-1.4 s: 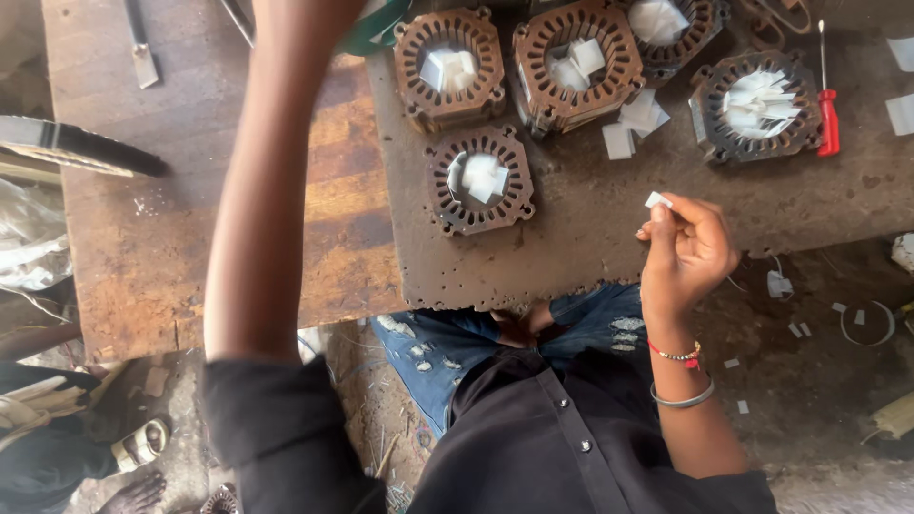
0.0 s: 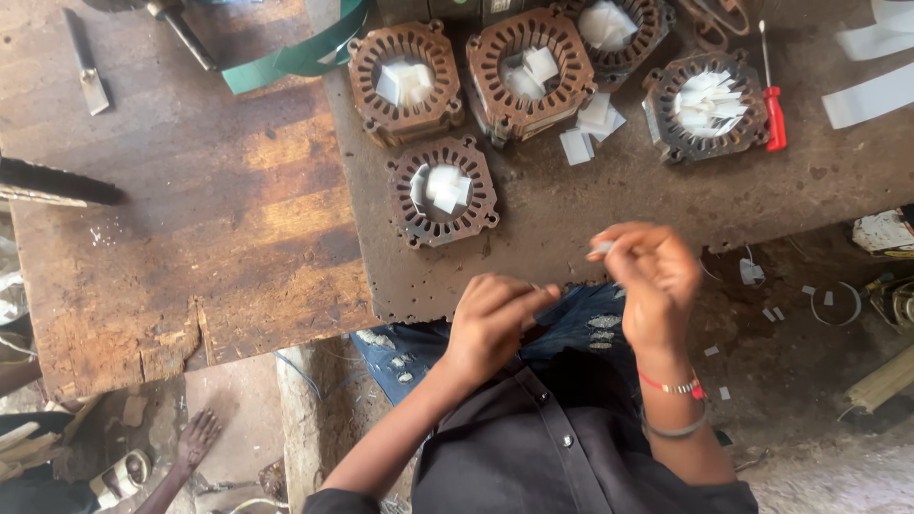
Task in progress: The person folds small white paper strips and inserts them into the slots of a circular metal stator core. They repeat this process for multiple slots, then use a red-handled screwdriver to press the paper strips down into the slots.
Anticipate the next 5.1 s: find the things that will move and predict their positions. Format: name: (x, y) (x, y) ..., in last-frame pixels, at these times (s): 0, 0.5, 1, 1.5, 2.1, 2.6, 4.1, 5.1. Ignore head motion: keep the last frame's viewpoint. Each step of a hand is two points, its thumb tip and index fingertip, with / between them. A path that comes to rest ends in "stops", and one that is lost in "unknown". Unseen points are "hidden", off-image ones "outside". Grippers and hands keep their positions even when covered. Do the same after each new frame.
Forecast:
small folded white paper template: (603, 248) (567, 276) (570, 276) (570, 274) (575, 279) (573, 277) (567, 264) (569, 233)
left hand: (534, 308)/(549, 285) (548, 288)/(550, 269) (558, 287)/(560, 268) (556, 285)/(560, 266) (555, 283)/(560, 270) (555, 288)/(562, 270) (545, 266)/(546, 252) (439, 203)/(449, 186)
right hand: (617, 248)/(620, 244) (569, 282)/(566, 266) (577, 275)/(576, 268) (575, 274)/(574, 265) (572, 284)/(572, 278) (577, 281)/(575, 277) (573, 260)/(569, 263) (580, 234)/(578, 229)

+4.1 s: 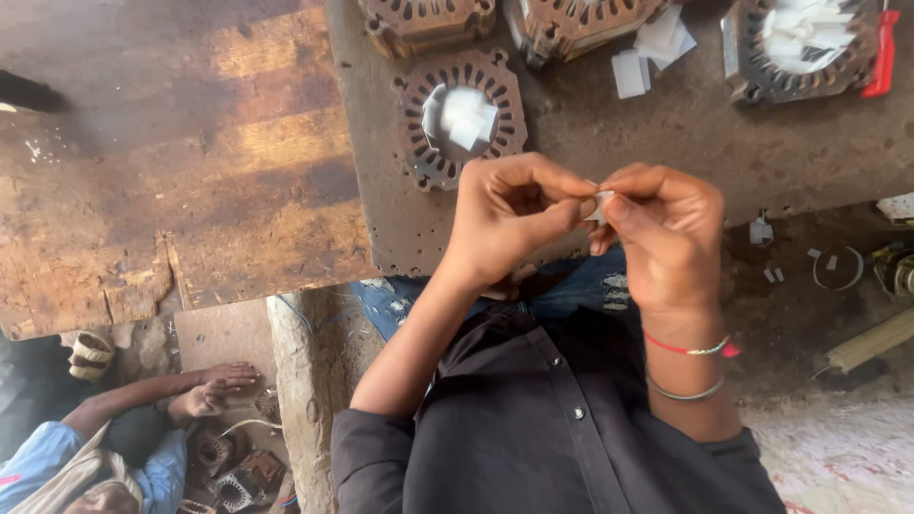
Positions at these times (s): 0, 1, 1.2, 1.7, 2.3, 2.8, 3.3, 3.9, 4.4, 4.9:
small folded white paper template: (606, 201) (603, 162) (596, 163) (632, 168) (618, 190) (671, 175) (592, 171) (613, 232) (622, 233) (615, 238)
white paper strip: hidden hidden hidden hidden (584, 147) (596, 170) (585, 216) (625, 212) (607, 234) (605, 237)
left hand: (579, 203)/(584, 186) (446, 113)/(461, 90) (456, 135)/(458, 102) (540, 147)/(549, 112) (603, 227)/(590, 168) (601, 258)/(602, 189) (587, 244)/(577, 233) (594, 225)/(596, 208) (592, 251)/(597, 219) (595, 241)/(594, 214)
right hand: (615, 197)/(607, 200) (618, 164)/(616, 157) (609, 167)/(612, 163) (646, 172)/(647, 168) (635, 197)/(637, 187) (685, 176)/(690, 168) (610, 165)/(611, 165) (619, 225)/(632, 224) (627, 232)/(633, 223) (629, 232)/(633, 229)

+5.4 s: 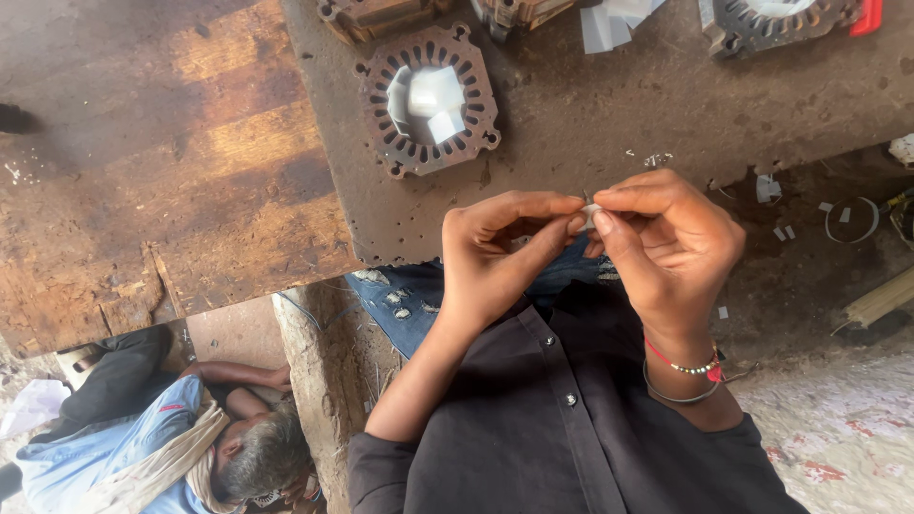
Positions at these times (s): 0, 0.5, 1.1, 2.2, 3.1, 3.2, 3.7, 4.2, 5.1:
small folded white paper template: (594, 213) (600, 222) (591, 204) (633, 117) (645, 125) (641, 130) (593, 193) (586, 201) (598, 192)
white paper strip: hidden hidden hidden hidden (545, 129) (542, 167) (579, 202) (578, 208) (587, 197)
left hand: (569, 224)/(573, 201) (569, 233)/(582, 203) (548, 208)/(550, 187) (399, 96)/(420, 72) (577, 216)/(552, 148) (552, 241)/(546, 185) (558, 211)/(560, 187) stops
right hand: (601, 204)/(604, 196) (616, 213)/(617, 213) (615, 193)/(585, 186) (635, 116)/(641, 108) (647, 130)/(658, 119) (643, 133)/(650, 127) (587, 199)/(596, 179) (595, 194)/(592, 182) (599, 195)/(595, 177)

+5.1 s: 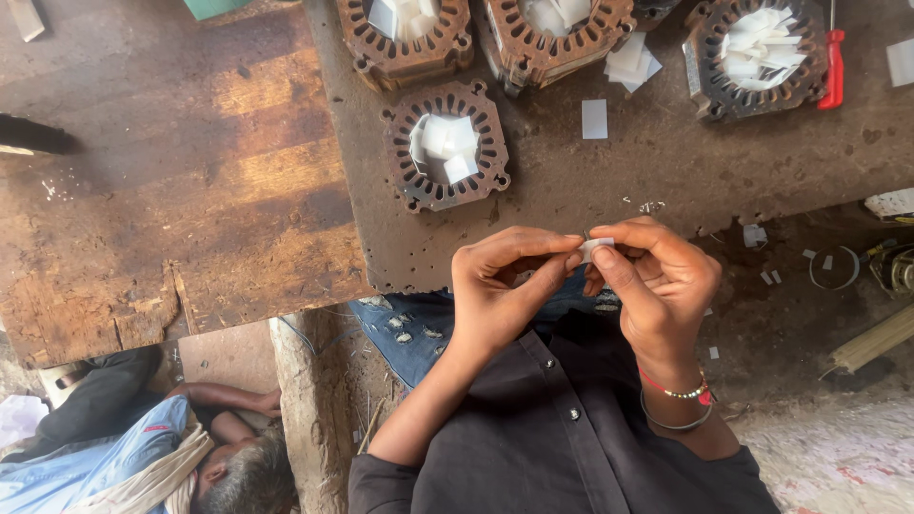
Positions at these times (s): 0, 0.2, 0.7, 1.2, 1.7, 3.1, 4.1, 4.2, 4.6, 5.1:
small folded white paper template: (601, 246) (601, 256) (591, 269) (577, 258) (607, 204) (607, 228) (590, 248) (583, 257) stops
white paper strip: (591, 250) (588, 259) (579, 269) (569, 263) (523, 204) hidden hidden hidden hidden hidden
white paper strip: (594, 119) (594, 119) (594, 119) (594, 119) (594, 119) (565, 258) (577, 255) (570, 263) stops
left hand: (567, 263)/(574, 239) (563, 264)/(572, 240) (559, 279)/(563, 259) (556, 273)/(557, 256) (494, 221)/(498, 208) (536, 264)/(547, 246) (557, 266)/(562, 239) (553, 271)/(558, 234) (554, 277)/(558, 261) (555, 276)/(559, 262)
right hand: (602, 248)/(598, 233) (598, 258)/(594, 250) (591, 272)/(589, 265) (583, 262)/(575, 257) (611, 205)/(607, 192) (625, 221)/(628, 213) (588, 255)/(591, 232) (590, 255)/(595, 245) (585, 268)/(585, 261) (582, 257)/(577, 259)

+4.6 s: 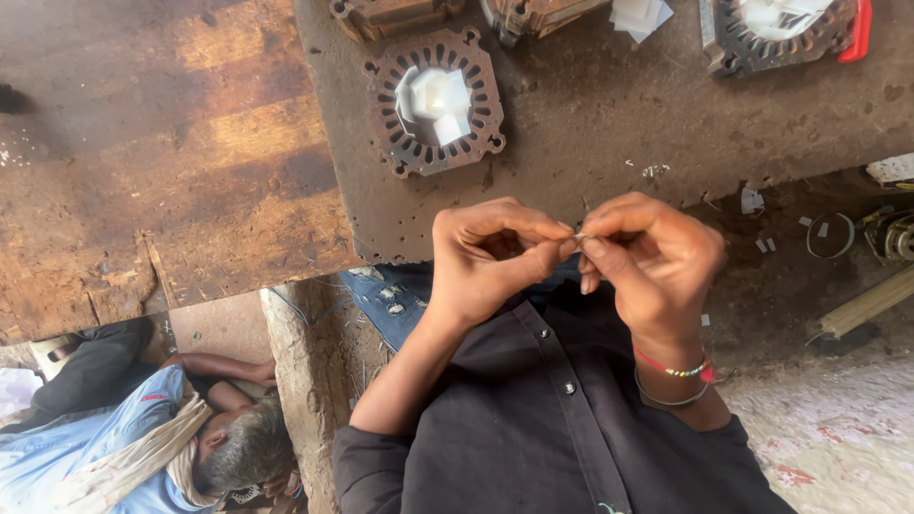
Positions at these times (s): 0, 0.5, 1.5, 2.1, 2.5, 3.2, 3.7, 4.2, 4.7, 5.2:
small folded white paper template: (584, 236) (583, 231) (628, 158) (648, 142) (649, 120) (657, 44) (643, 52) (607, 183) (598, 196) (600, 200)
white paper strip: hidden hidden hidden hidden hidden (625, 11) (609, 91) (566, 213) (584, 198) (583, 209)
left hand: (556, 249)/(561, 232) (557, 247)/(562, 233) (416, 116)/(464, 78) (624, 76)/(627, 3) (622, 88)/(629, 3) (603, 118)/(615, 46) (607, 179)/(606, 112) (545, 233)/(558, 215) (574, 214)/(576, 188) (564, 208)/(571, 186)
right hand: (591, 239)/(591, 231) (586, 228)/(581, 230) (636, 157)/(637, 149) (654, 144)/(662, 133) (662, 124)/(661, 111) (667, 39)/(669, 32) (647, 46)/(645, 43) (619, 187)/(620, 181) (589, 212)/(597, 175) (592, 208)/(593, 183)

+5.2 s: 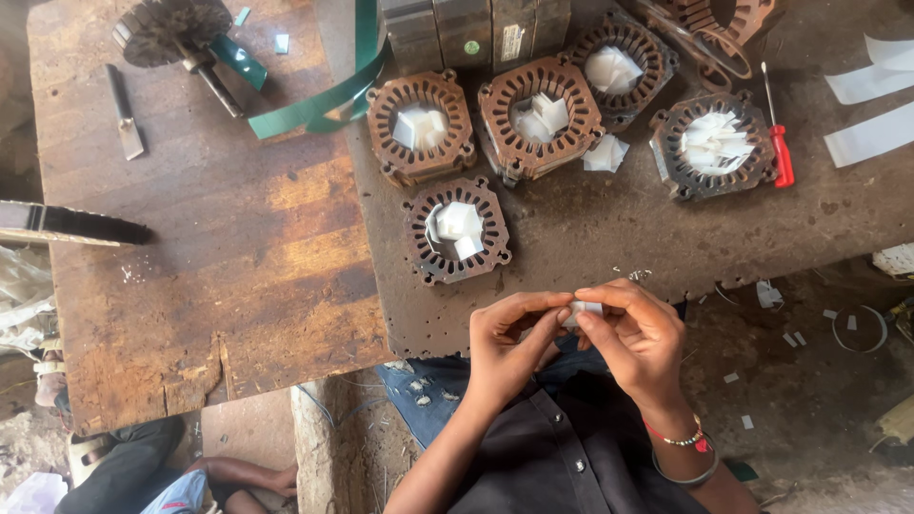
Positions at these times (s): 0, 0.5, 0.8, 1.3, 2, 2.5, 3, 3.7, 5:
small folded white paper template: (588, 307) (588, 297) (591, 296) (590, 296) (592, 308) (588, 295) (620, 245) (622, 243) (575, 320)
white paper strip: (577, 314) (575, 305) (581, 305) (579, 304) (580, 314) (577, 312) (493, 228) hidden hidden
left hand: (563, 314)/(566, 296) (559, 309)/(559, 291) (566, 311)/(566, 290) (564, 310)/(565, 289) (564, 317)/(566, 301) (568, 312)/(569, 294) (470, 244)/(480, 240) (441, 239)/(469, 198) (545, 324)/(547, 302)
right hand: (584, 314)/(581, 294) (588, 300)/(581, 287) (592, 299)/(585, 283) (588, 301)/(581, 288) (595, 312)/(584, 303) (589, 292)/(583, 293) (630, 242)/(629, 237) (634, 241)/(635, 236) (594, 312)/(595, 308)

